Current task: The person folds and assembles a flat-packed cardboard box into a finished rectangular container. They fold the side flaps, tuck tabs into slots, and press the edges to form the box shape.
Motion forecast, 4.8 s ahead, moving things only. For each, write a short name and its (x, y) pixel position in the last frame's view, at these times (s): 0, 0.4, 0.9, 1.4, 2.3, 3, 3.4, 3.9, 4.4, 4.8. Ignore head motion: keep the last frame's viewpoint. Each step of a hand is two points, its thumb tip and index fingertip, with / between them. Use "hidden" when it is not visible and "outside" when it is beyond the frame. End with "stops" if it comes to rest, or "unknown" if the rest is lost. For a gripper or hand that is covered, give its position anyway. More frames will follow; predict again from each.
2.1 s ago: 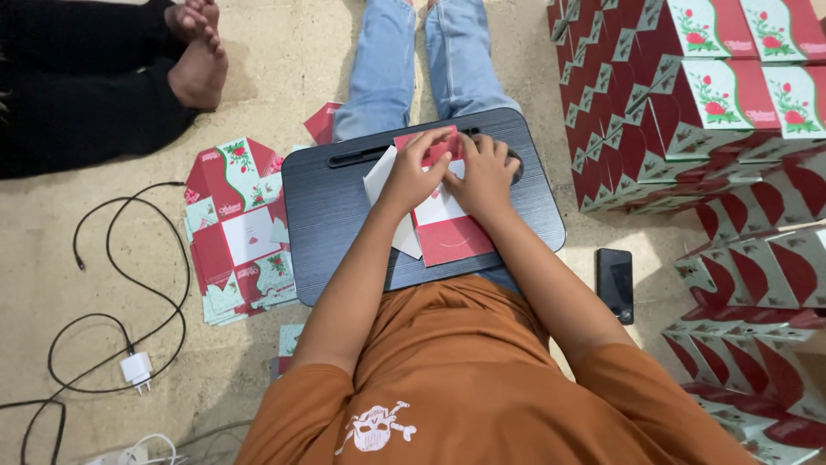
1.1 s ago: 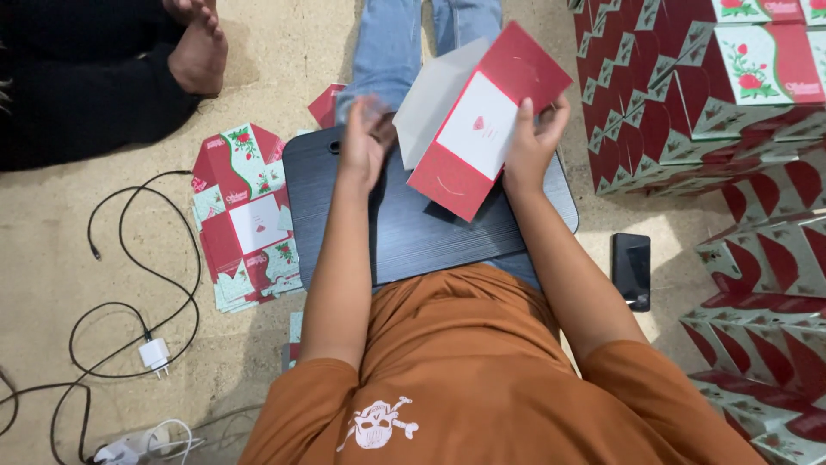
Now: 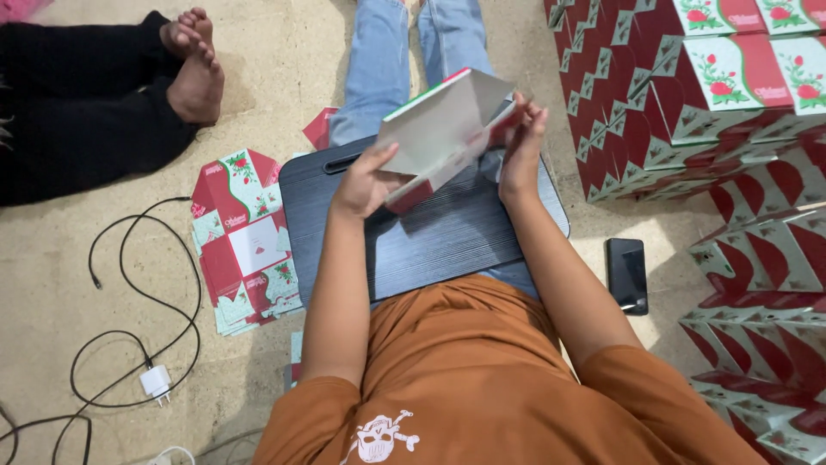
red and white floral cardboard box: (447, 139) (433, 180) (444, 192) (442, 192) (440, 193) (436, 191) (435, 186) (444, 193) stops
left hand: (395, 142)/(405, 139) (366, 131)/(373, 128) (380, 136)/(383, 123) (366, 124)/(408, 131) (408, 168)/(409, 156) (414, 166)/(412, 147) (398, 165)/(403, 148) (414, 150)/(415, 161) (398, 126)/(385, 150) (396, 123)/(397, 101)
right hand: (544, 111)/(515, 96) (517, 109)/(513, 130) (509, 110)/(471, 142) (464, 148)/(471, 152) (458, 153)/(464, 153) (458, 156)/(459, 152) (459, 153)/(464, 149) (453, 142)/(452, 149) (457, 142)/(463, 102) (457, 133)/(462, 95)

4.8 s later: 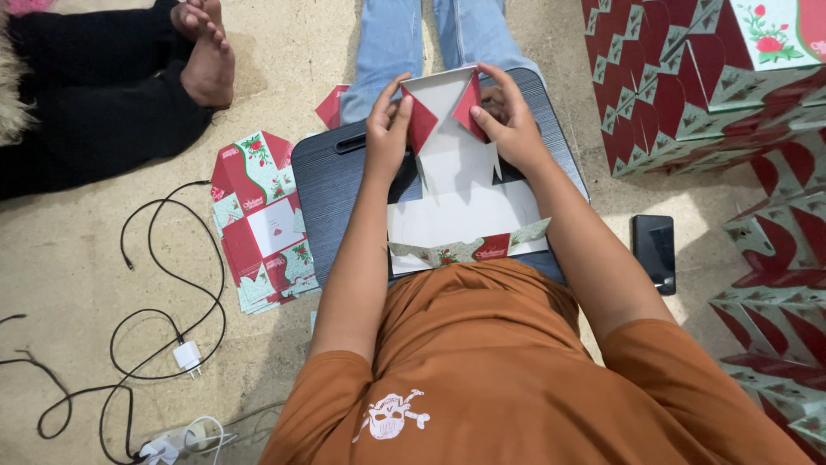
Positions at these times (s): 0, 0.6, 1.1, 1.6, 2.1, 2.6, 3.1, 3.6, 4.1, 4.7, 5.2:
red and white floral cardboard box: (460, 174) (458, 176) (467, 158) (458, 148) (484, 112) (485, 110) (456, 107) (454, 124) (463, 135) (472, 138) (470, 143)
left hand: (408, 98)/(409, 75) (406, 97)/(406, 82) (431, 121)/(436, 115) (422, 113)/(419, 104) (377, 94)/(394, 94) (409, 120)/(410, 100) (374, 114)/(368, 88) (386, 113)/(383, 93) (357, 117)/(362, 103) (472, 252)/(486, 198) (452, 236)/(444, 199)
right hand: (472, 107)/(477, 66) (475, 108)/(472, 71) (492, 89)/(510, 58) (471, 121)/(468, 92) (538, 70)/(542, 60) (541, 79)/(539, 76) (522, 84)/(494, 129) (489, 135)/(487, 109) (487, 159)/(485, 157) (502, 149)/(503, 155) (508, 141)/(507, 147)

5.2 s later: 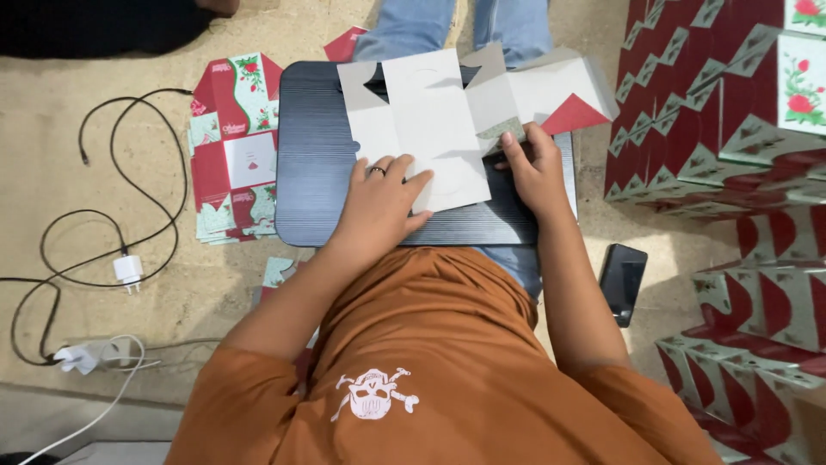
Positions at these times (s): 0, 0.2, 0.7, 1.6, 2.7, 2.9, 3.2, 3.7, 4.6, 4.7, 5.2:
red and white floral cardboard box: (467, 124) (474, 117) (471, 111) (475, 106) (475, 101) (474, 102) (472, 104) (488, 88) (492, 86) (492, 83) (471, 91)
left hand: (424, 215)/(426, 175) (429, 200)/(435, 175) (430, 156)/(436, 123) (458, 145)/(454, 102) (397, 204)/(419, 180) (403, 207)/(422, 185) (409, 202)/(418, 184) (450, 151)/(464, 134) (456, 164)/(467, 151) (454, 165)/(466, 153) (399, 169)/(415, 158)
right hand: (506, 133)/(504, 140) (525, 128)/(510, 136) (535, 124)/(520, 131) (492, 140)/(490, 110) (489, 135)/(496, 136) (494, 133)/(501, 133) (495, 132)/(502, 132) (491, 132)/(495, 128) (474, 150)/(496, 127) (479, 147)/(497, 125) (494, 136)/(483, 128)

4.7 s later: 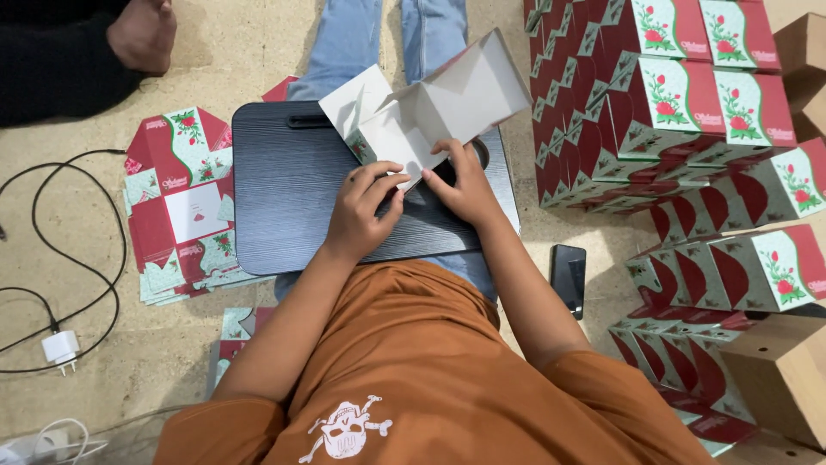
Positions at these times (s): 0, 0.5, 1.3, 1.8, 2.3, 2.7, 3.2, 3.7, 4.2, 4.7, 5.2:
red and white floral cardboard box: (423, 116) (407, 124) (407, 119) (404, 127) (405, 129) (413, 128) (401, 131) (403, 150) (398, 152) (397, 151) (358, 134)
left hand: (400, 191)/(409, 178) (349, 200)/(363, 188) (371, 171)/(355, 150) (381, 178)/(367, 180) (390, 217)/(396, 200) (400, 211)/(392, 183) (394, 187)/(397, 173) (387, 195)/(398, 167) (401, 196)/(379, 199) (353, 179)/(365, 182) (324, 175)/(323, 157)
right hand: (422, 173)/(434, 152) (433, 161)/(422, 155) (448, 147)/(441, 129) (432, 175)/(438, 130) (424, 184)/(424, 182) (447, 175)/(447, 176) (420, 191)/(432, 182) (436, 182)/(448, 193) (433, 183)/(426, 176) (451, 178)/(439, 174) (403, 195)/(409, 168)

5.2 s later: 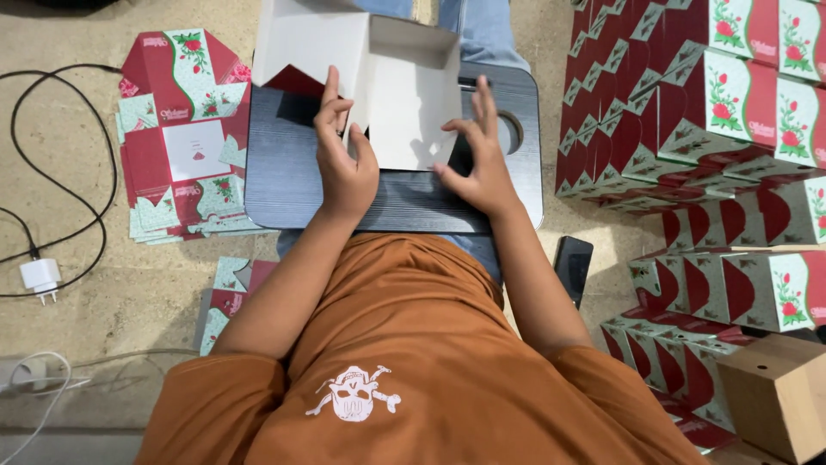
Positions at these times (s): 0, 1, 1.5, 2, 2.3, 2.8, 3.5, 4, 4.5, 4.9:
red and white floral cardboard box: (394, 88) (389, 97) (404, 87) (419, 76) (401, 81) (393, 87) (391, 74) (410, 80) stops
left hand: (350, 128)/(353, 107) (351, 124)/(346, 117) (393, 143)/(396, 138) (392, 146)/(417, 124) (392, 129)/(394, 122) (394, 130)/(394, 125) (386, 135)/(409, 119) (391, 138)/(418, 121) (403, 144)/(426, 126) (406, 143)/(423, 125)
right hand: (431, 163)/(440, 134) (459, 152)/(458, 111) (456, 142)/(470, 113) (468, 129)/(478, 123) (486, 140)/(459, 131) (434, 161)/(436, 124) (438, 156)/(429, 147) (458, 130)/(468, 129) (448, 136)/(463, 135) (456, 132)/(467, 133)

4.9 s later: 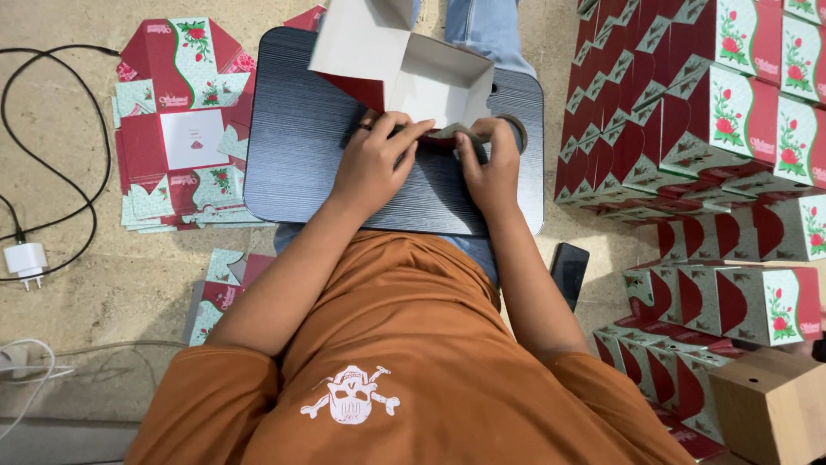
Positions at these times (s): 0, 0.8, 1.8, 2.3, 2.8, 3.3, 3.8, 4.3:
red and white floral cardboard box: (421, 80) (440, 92) (428, 91) (428, 104) stops
left hand: (413, 142)/(430, 124) (419, 139)/(429, 121) (423, 143)/(419, 143) (414, 140)/(409, 149) (412, 130)/(415, 126) (408, 135)/(415, 132) (408, 135)/(414, 132) (414, 140)/(416, 102)
right hand: (462, 133)/(473, 134) (441, 145)/(468, 148) (438, 149)/(444, 140) (495, 125)/(520, 98) (461, 130)/(481, 105) (481, 126)/(489, 99) (460, 136)/(492, 95) (466, 130)/(483, 98)

